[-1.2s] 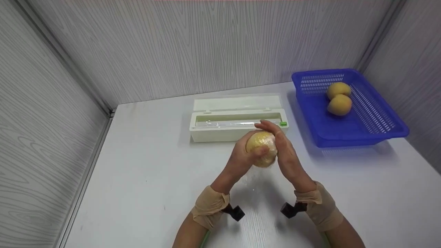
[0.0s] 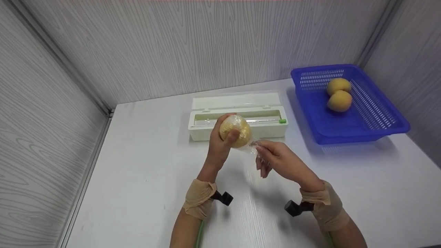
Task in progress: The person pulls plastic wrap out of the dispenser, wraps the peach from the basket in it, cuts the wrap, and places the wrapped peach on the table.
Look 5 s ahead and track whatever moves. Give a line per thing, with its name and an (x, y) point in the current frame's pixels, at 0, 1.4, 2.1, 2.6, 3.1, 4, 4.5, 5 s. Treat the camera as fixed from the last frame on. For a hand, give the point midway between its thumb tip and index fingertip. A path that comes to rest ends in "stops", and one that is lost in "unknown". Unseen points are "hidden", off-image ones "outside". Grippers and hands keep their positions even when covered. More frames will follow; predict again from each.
peach in plastic wrap: (236, 132) (253, 153) (264, 154) (256, 148) (253, 156) (253, 150) (259, 152) (256, 156)
left hand: (234, 118) (253, 137) (269, 144) (255, 130) (255, 132) (257, 133) (254, 129) (262, 135)
right hand: (249, 148) (257, 142) (264, 131) (247, 135) (242, 145) (248, 142) (246, 145) (244, 147)

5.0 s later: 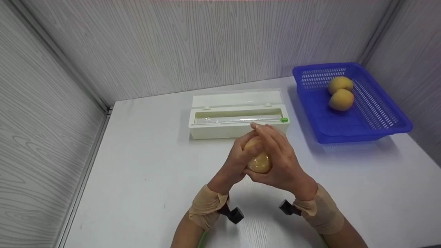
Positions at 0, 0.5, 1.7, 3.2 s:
peach in plastic wrap: (258, 155) (237, 143) (275, 159) (249, 163)
left hand: (264, 134) (231, 120) (265, 137) (246, 161)
right hand: (246, 146) (242, 144) (277, 139) (246, 160)

